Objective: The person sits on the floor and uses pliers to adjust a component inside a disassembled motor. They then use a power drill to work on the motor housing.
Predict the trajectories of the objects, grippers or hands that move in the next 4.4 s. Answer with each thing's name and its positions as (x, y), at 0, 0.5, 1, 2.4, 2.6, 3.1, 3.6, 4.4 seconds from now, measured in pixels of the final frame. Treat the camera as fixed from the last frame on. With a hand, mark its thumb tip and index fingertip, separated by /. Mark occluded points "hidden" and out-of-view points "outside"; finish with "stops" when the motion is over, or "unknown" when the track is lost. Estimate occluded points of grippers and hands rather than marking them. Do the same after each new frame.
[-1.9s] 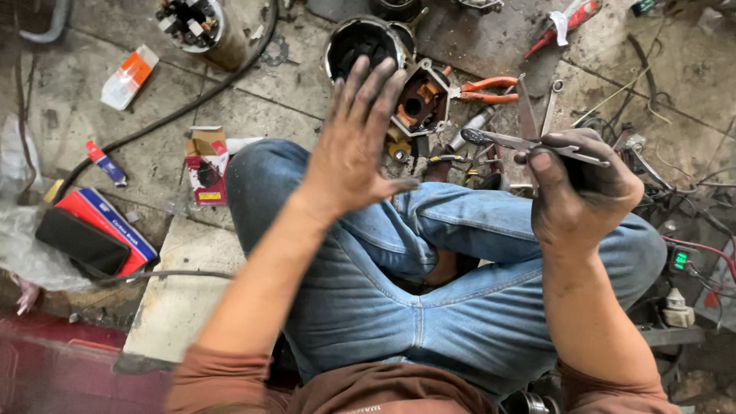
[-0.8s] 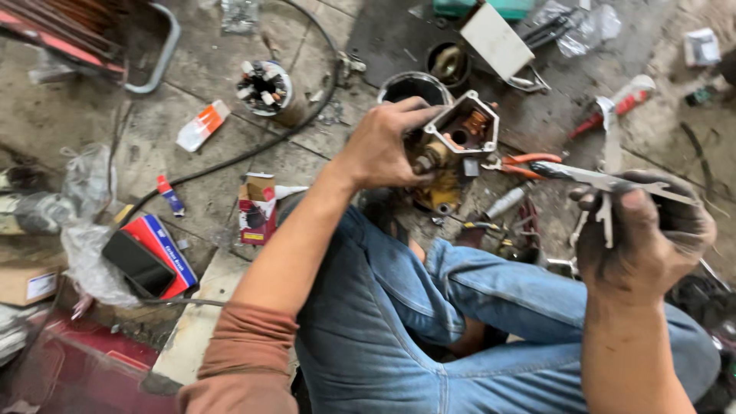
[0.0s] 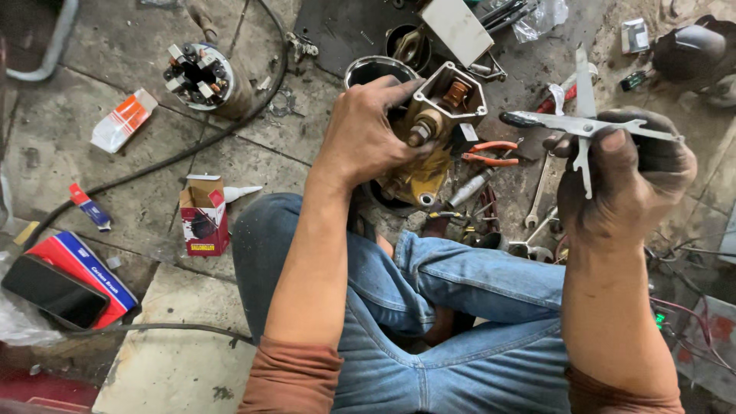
yellow starter motor housing: (423, 129) (413, 115) (418, 108) (419, 102) (421, 100) (424, 99) (408, 108) (398, 112)
metal tool with fanned-out flat blades: (587, 127) (543, 101) (527, 99) (519, 116) (521, 119) (531, 124) (536, 120) (505, 117)
left hand: (432, 145)/(422, 79) (427, 150)/(417, 80) (428, 141)/(419, 73) (429, 141)/(421, 72) (428, 143)/(421, 70) (432, 141)/(425, 71) (424, 140)/(414, 82) (417, 143)/(403, 78)
right hand: (617, 142)/(618, 132) (571, 96)/(569, 92) (544, 99)/(548, 88) (539, 124)/(545, 110) (543, 128)/(542, 114) (551, 131)/(553, 118) (551, 127)/(558, 120) (529, 126)/(517, 111)

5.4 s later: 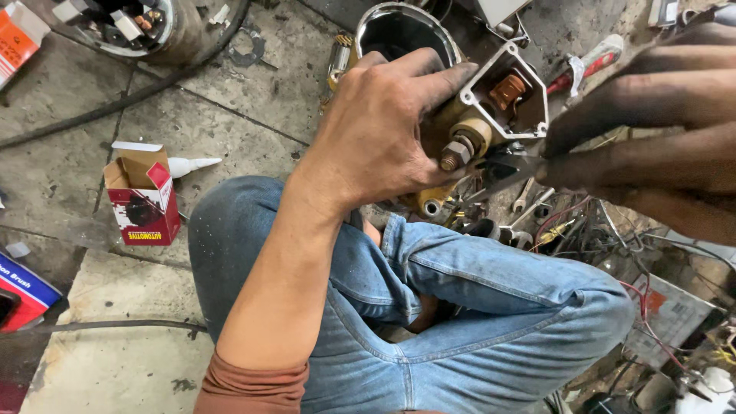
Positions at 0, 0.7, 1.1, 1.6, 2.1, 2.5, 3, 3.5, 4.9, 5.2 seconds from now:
yellow starter motor housing: (466, 115) (460, 116) (458, 116) (461, 118) (457, 118) (453, 118) (455, 117) (457, 117) (478, 112) (485, 111)
metal tool with fanned-out flat blades: (538, 167) (556, 153) (568, 132) (597, 136) (604, 165) (595, 147) (601, 127) (617, 153) (554, 149) (557, 146)
left hand: (473, 163)/(478, 67) (466, 162)/(471, 75) (463, 171)/(465, 75) (451, 156)/(466, 70) (453, 153)/(461, 71) (447, 155)/(459, 72) (454, 152)/(461, 73) (456, 160)/(461, 71) (468, 164)/(487, 68) (473, 161)/(500, 65)
right hand: (596, 197)/(558, 180) (586, 195)/(570, 148) (591, 138)/(593, 109) (616, 159)/(622, 148) (628, 200)/(637, 188) (612, 189)/(625, 176) (635, 122)/(645, 99) (623, 181)/(640, 160) (582, 142)/(570, 150) (585, 141)/(574, 149)

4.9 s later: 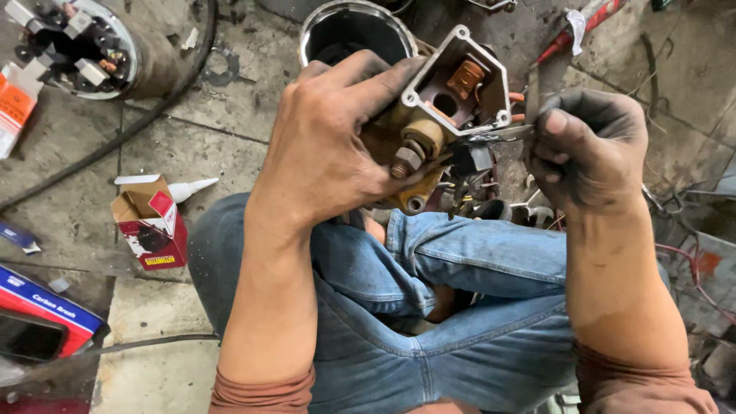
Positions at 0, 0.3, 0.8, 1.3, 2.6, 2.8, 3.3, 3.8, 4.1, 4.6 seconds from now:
yellow starter motor housing: (423, 109) (430, 107) (430, 107) (430, 105) (456, 101) (447, 108) (409, 119) (404, 117) (401, 121) (445, 112)
metal tool with fanned-out flat blades: (529, 130) (534, 126) (536, 129) (548, 127) (494, 152) (522, 153) (643, 105) (645, 112) (644, 125) (663, 117)
left hand: (426, 164)/(421, 62) (430, 160)/(435, 57) (430, 158)/(434, 58) (427, 159)/(433, 58) (438, 160)/(463, 59) (443, 154)/(453, 53) (428, 160)/(408, 63) (421, 164)/(403, 67) (411, 160)/(401, 56) (422, 139)/(424, 60)
right hand: (557, 119)/(548, 128) (561, 117)/(554, 125) (568, 119)/(560, 121) (574, 115)/(570, 119) (519, 153)/(506, 147) (552, 160)/(545, 158) (628, 135)/(647, 119) (659, 125)/(684, 98) (660, 136)/(689, 96) (665, 127)/(692, 90)

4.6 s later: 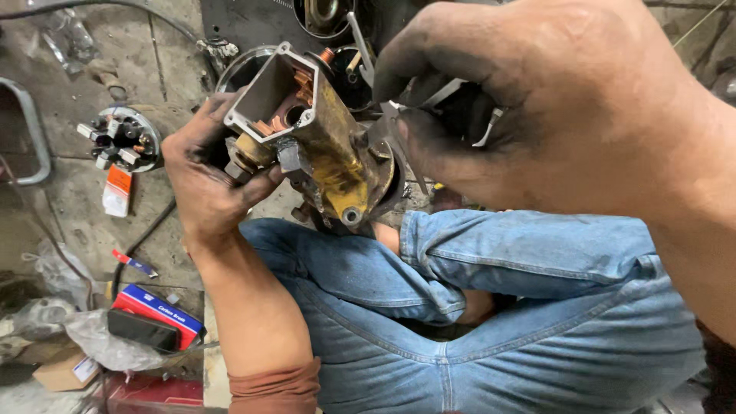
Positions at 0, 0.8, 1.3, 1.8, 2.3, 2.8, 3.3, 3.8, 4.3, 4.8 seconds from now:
yellow starter motor housing: (305, 138) (309, 162) (326, 211) (305, 137) (291, 190) (305, 220) (304, 219) (291, 228) (287, 225) (279, 230)
metal tool with fanned-out flat blades: (391, 121) (284, 166) (274, 195) (465, 107) (468, 132) hidden hidden hidden hidden hidden
left hand: (284, 168)/(262, 101) (276, 172)/(259, 109) (286, 168)/(264, 147) (302, 183)/(271, 100) (323, 252)/(275, 175) (328, 280)/(275, 216) (331, 279)/(278, 217) (330, 286)/(270, 218) (324, 296)/(259, 223) (320, 296)/(256, 225)
right hand: (411, 127)/(402, 87) (280, 113)/(278, 65) (288, 103)/(287, 74) (476, 124)/(478, 95) (456, 167)/(456, 132) (367, 271)/(381, 171) (365, 252)/(373, 181) (345, 287)/(362, 184) (347, 284)/(379, 144) (335, 276)/(346, 186)

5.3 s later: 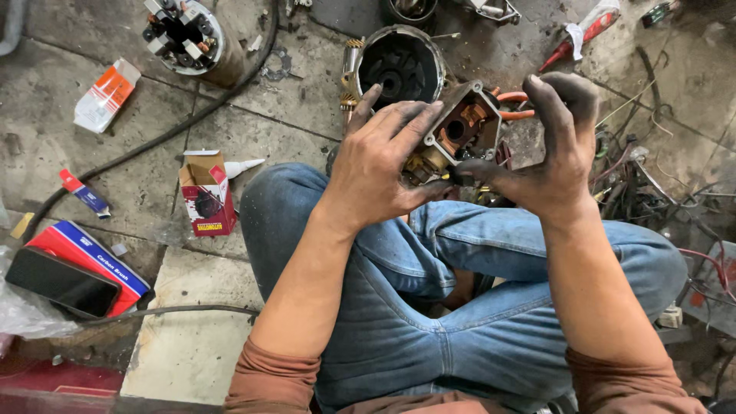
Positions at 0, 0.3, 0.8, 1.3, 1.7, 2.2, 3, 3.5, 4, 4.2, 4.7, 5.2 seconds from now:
yellow starter motor housing: (442, 118) (443, 119) (466, 120) (463, 129) (468, 162) (480, 188) (477, 187) (463, 180) (461, 178) (462, 176) (452, 173) (461, 177)
left hand: (447, 191)/(437, 104) (458, 195)/(443, 98) (421, 204)/(495, 89) (422, 140)/(499, 60) (463, 197)/(433, 141) (476, 218)/(417, 187) (481, 221)/(420, 183) (483, 219)/(419, 174) (479, 210)/(429, 167) (479, 209)/(429, 164) (476, 210)/(419, 161) (479, 212)/(428, 162)
right hand: (459, 170)/(535, 87) (560, 158)/(579, 80) (532, 220)/(546, 166) (540, 213)/(498, 187) (555, 245)/(560, 199) (525, 234)/(543, 188) (518, 223)/(533, 182) (535, 202)/(552, 159) (520, 185)/(517, 100) (515, 182)/(518, 96) (487, 175)/(510, 98) (523, 181)/(521, 103)

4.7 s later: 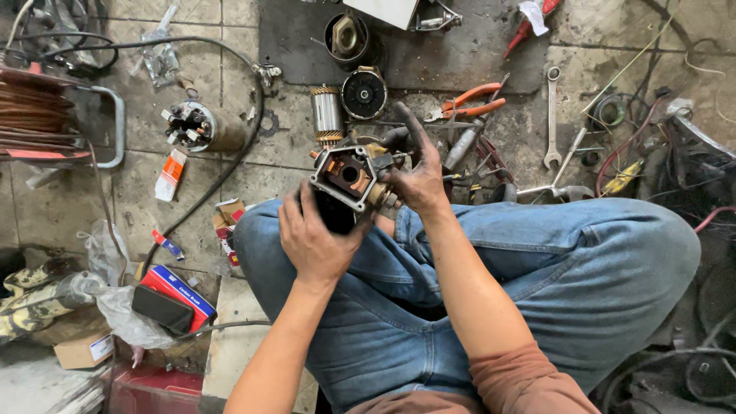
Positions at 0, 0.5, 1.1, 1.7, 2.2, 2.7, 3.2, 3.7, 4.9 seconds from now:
yellow starter motor housing: (345, 185) (344, 188) (344, 188) (342, 188) (343, 188) (345, 187) (343, 190) (328, 193) (335, 190)
left hand: (373, 213)/(304, 181) (371, 214)/(307, 182) (370, 213)/(305, 182) (367, 213)/(302, 181) (369, 214)/(303, 182) (371, 215)/(303, 185) (368, 215)/(303, 184) (354, 215)/(286, 183) (362, 216)/(296, 184)
right hand: (376, 180)/(402, 107) (390, 181)/(405, 110) (395, 177)/(416, 107) (379, 170)/(412, 110) (375, 165)/(397, 117) (374, 163)/(399, 117) (387, 163)/(394, 128) (349, 160)/(362, 125) (375, 151)/(385, 135)

